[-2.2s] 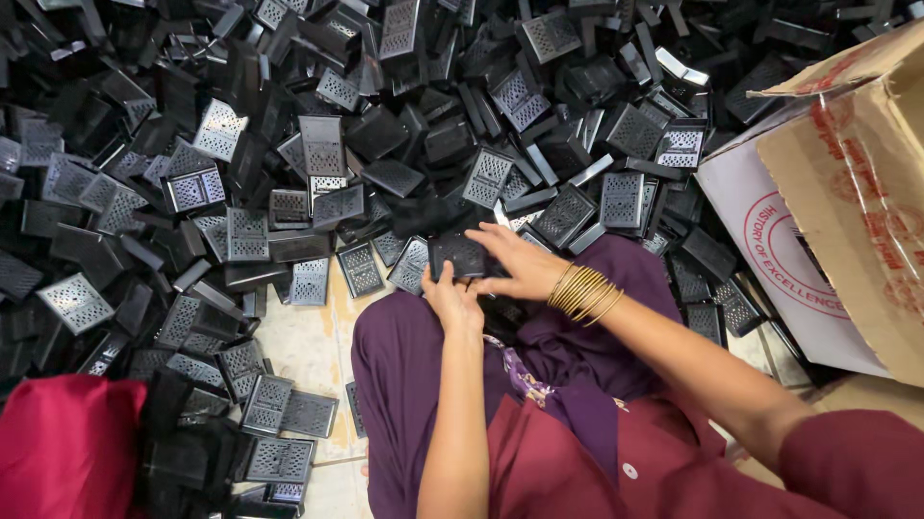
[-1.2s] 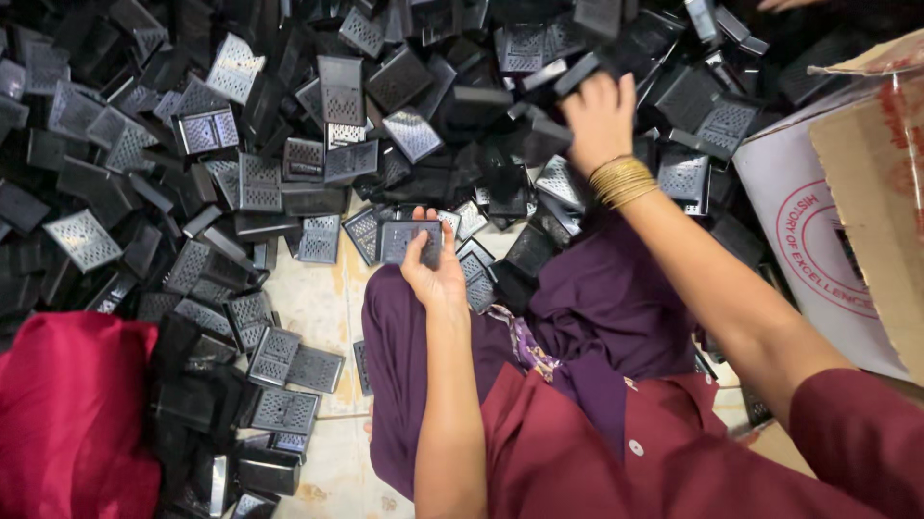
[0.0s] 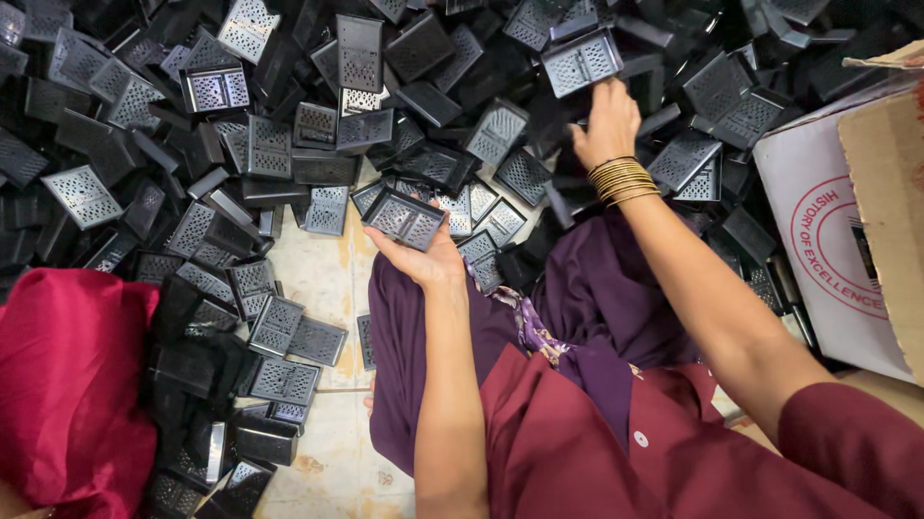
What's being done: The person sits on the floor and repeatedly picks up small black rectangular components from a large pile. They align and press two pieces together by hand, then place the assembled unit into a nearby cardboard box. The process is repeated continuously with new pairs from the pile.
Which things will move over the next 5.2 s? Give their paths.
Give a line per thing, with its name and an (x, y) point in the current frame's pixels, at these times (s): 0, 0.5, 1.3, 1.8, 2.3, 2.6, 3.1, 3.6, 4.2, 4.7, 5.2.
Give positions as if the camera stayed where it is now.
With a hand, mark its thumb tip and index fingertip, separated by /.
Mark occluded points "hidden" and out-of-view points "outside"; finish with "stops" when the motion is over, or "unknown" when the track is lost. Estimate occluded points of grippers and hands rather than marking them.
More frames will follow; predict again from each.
black perforated plastic case half: (403, 219) (411, 214) (423, 207) (454, 201) (508, 208) (520, 210) (531, 203) (532, 208) (533, 209) (537, 210) (495, 252)
black perforated plastic cover: hidden hidden hidden (567, 159) (534, 204) (557, 195) (565, 184) (543, 204) (542, 207) (542, 209) (497, 248)
left hand: (364, 231)/(387, 200) (371, 223)/(395, 192) (382, 212)/(406, 185) (418, 191)/(439, 165) (481, 189)/(508, 162) (494, 190)/(516, 163) (513, 192)/(528, 167) (512, 192)/(529, 167) (511, 194)/(529, 173) (504, 199)/(521, 176) (432, 203)/(463, 233)
right hand: (570, 127)/(591, 72) (517, 197)/(519, 177) (513, 198)/(536, 158) (568, 176)/(566, 169) (533, 238)/(547, 205) (553, 220)/(568, 183) (551, 223)/(574, 165) (540, 242)/(553, 166) (536, 246)/(545, 171) (531, 250)/(548, 182) (525, 279)/(528, 253)

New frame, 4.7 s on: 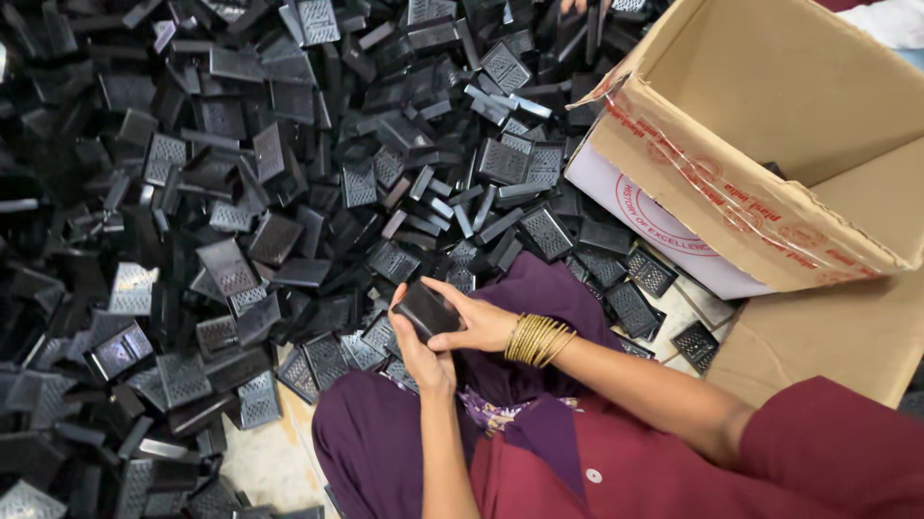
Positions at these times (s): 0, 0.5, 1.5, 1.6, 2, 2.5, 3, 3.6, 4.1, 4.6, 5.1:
black perforated plastic case half: (426, 311) (411, 363) (451, 314) (504, 238) hidden hidden hidden hidden hidden hidden hidden
black perforated plastic cover: (430, 308) (411, 358) (453, 312) (507, 236) hidden hidden hidden hidden hidden hidden hidden
left hand: (393, 318)/(403, 291) (342, 350)/(384, 359) (389, 331)/(414, 326) (374, 336)/(401, 325) (467, 358)/(460, 361) (473, 324)/(461, 326) (479, 333)/(459, 324) (476, 331)/(453, 319) (489, 330)/(463, 319) (490, 329)/(465, 320) (469, 336)/(453, 313)
right hand: (435, 346)/(424, 285) (442, 373)/(433, 351) (485, 323)/(496, 308) (525, 272)/(538, 250) (587, 238)/(611, 239) (407, 213)/(436, 198) (508, 247)/(515, 229) (432, 286)/(407, 264) (521, 239)/(557, 196) (512, 240)/(528, 204) (496, 334)/(477, 273)

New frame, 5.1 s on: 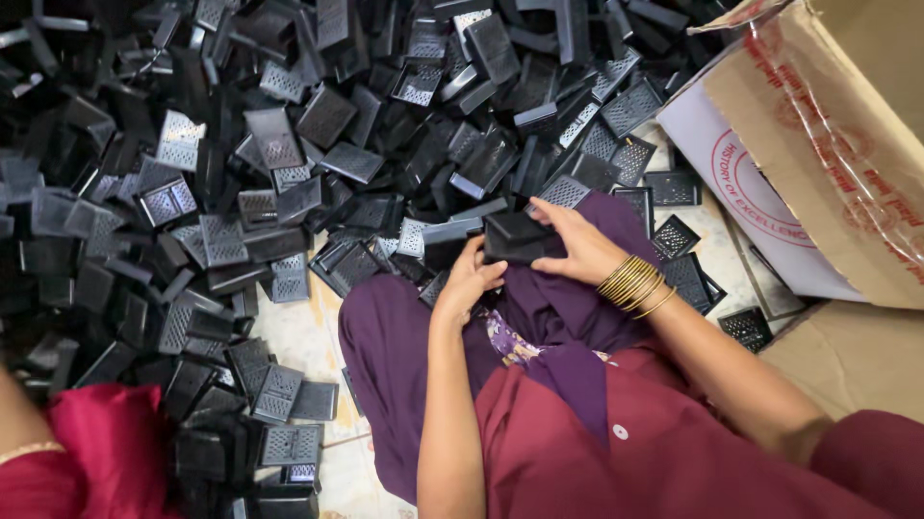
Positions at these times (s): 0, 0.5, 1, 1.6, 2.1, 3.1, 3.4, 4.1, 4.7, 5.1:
black perforated plastic case half: (517, 236) (515, 224) (508, 228) (456, 235) (476, 244) (487, 251) (480, 253) (491, 248) stops
black perforated plastic cover: (560, 196) (576, 206) (581, 234) (565, 206) (499, 220) (494, 246) (495, 241) (497, 243) stops
left hand: (505, 263)/(493, 236) (497, 245)/(490, 234) (489, 233)/(480, 238) (421, 237)/(445, 206) (437, 231)/(444, 194) (456, 234)/(475, 204) (449, 233)/(472, 204) (461, 230)/(485, 204) (459, 232)/(481, 207) (467, 236)/(486, 210)
right hand: (536, 268)/(532, 200) (562, 244)/(548, 223) (603, 221)/(598, 200) (564, 242)/(567, 193) (498, 253)/(500, 194) (491, 276)/(486, 219) (493, 272)/(492, 215) (491, 268)/(492, 209) (488, 273)/(485, 219) (491, 270)/(491, 222)

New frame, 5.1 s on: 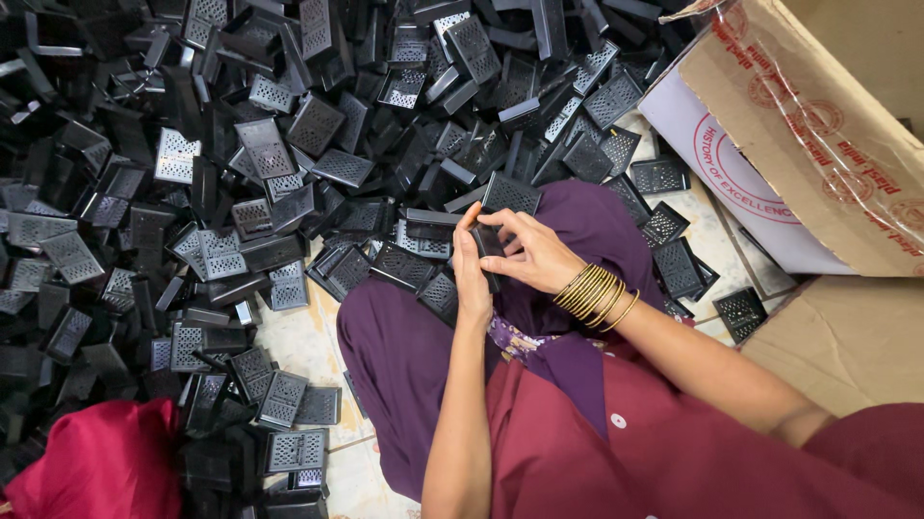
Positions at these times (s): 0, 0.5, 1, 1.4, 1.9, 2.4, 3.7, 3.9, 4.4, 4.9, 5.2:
black perforated plastic case half: (485, 248) (498, 247) (459, 282) (495, 265) hidden hidden hidden hidden hidden hidden hidden
black perforated plastic cover: (489, 244) (501, 246) (460, 279) (496, 262) hidden hidden hidden hidden hidden hidden hidden
black perforated plastic case half: hidden hidden hidden hidden hidden (422, 226) (463, 241) (458, 240) (463, 238) stops
black perforated plastic cover: (510, 198) (510, 198) (510, 198) (510, 198) (510, 198) (524, 184) (471, 235) (466, 234) (470, 234) stops
left hand: (459, 233)/(477, 207) (477, 230)/(450, 201) (387, 261)/(432, 278) (436, 233)/(460, 247) (441, 242)/(430, 201) (407, 234)/(410, 213) (427, 226)/(444, 194) (421, 231)/(441, 196) (430, 228)/(451, 197) stops
right hand: (485, 265)/(483, 218) (493, 275)/(495, 214) (487, 303)/(477, 275) (526, 273)/(525, 253) (534, 223)/(532, 195) (525, 217)/(528, 166) (471, 272)/(462, 206) (469, 271)/(459, 206) (473, 272)/(462, 199) (474, 275)/(460, 209) (476, 275)/(463, 209)

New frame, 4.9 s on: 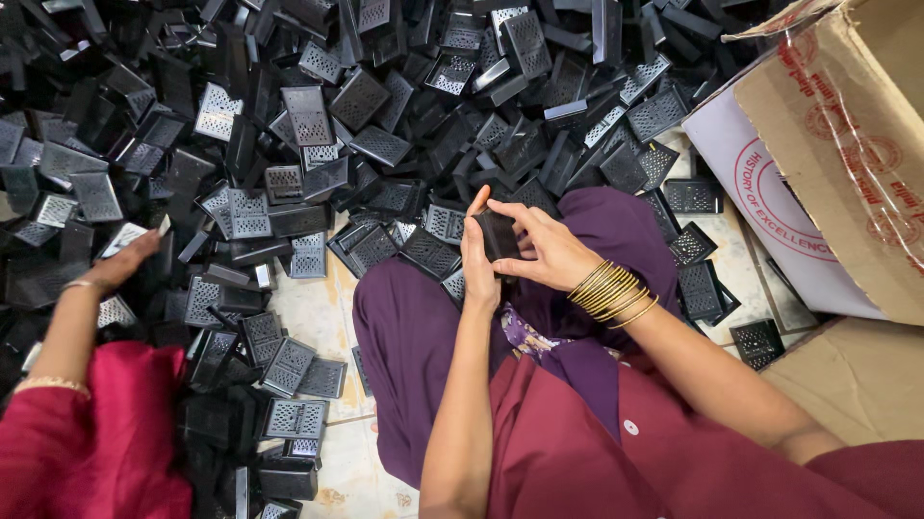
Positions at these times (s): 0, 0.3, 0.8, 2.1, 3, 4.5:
black perforated plastic case half: (494, 239) (493, 237) (495, 241) (487, 262) hidden hidden
black perforated plastic cover: (500, 236) (499, 234) (501, 238) (487, 256) hidden hidden
left hand: (464, 219)/(485, 189) (462, 221)/(481, 192) (465, 222)/(486, 193) (412, 244)/(452, 258) (398, 230)/(404, 224) (460, 211)/(479, 182)
right hand: (498, 270)/(493, 202) (499, 269)/(495, 202) (498, 269)/(495, 205) (513, 282)/(512, 258) (535, 215)/(542, 188) (528, 237)/(543, 194)

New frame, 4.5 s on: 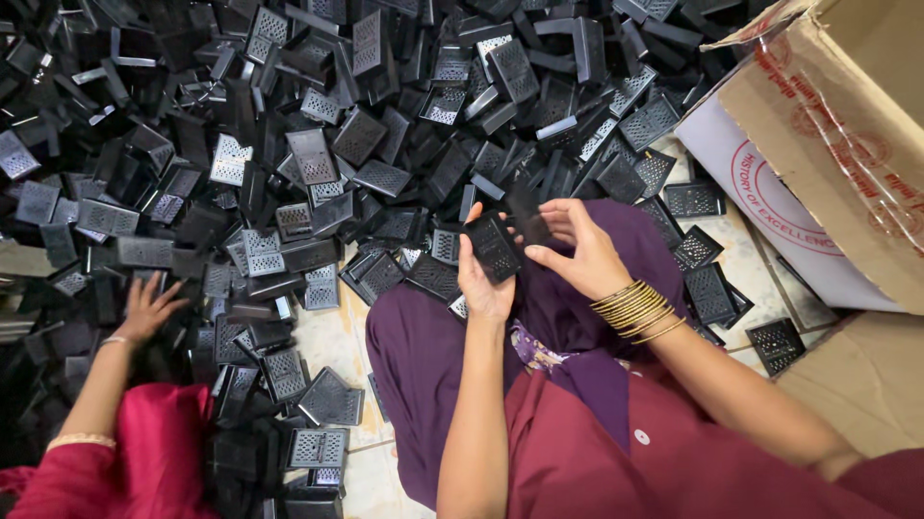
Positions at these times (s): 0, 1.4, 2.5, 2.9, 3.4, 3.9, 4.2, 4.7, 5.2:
black perforated plastic case half: (492, 248) (505, 256) (684, 149) hidden hidden hidden hidden hidden hidden
black perforated plastic cover: (527, 218) (511, 250) (686, 144) hidden hidden hidden hidden hidden hidden
left hand: (461, 235)/(478, 205) (470, 239)/(493, 212) (432, 252)/(462, 234) (469, 239)/(477, 239) (441, 237)/(471, 219) (429, 245)/(460, 224) (439, 243)/(468, 227) (437, 243)/(470, 220) (439, 245)/(467, 228)
right hand: (529, 256)/(540, 212) (515, 269)/(525, 219) (658, 199)/(629, 176) (604, 124)/(628, 96) (429, 181)/(426, 124) (628, 149)/(660, 136) (576, 72)/(619, 71) (415, 174)/(402, 139) (584, 106)/(630, 81)

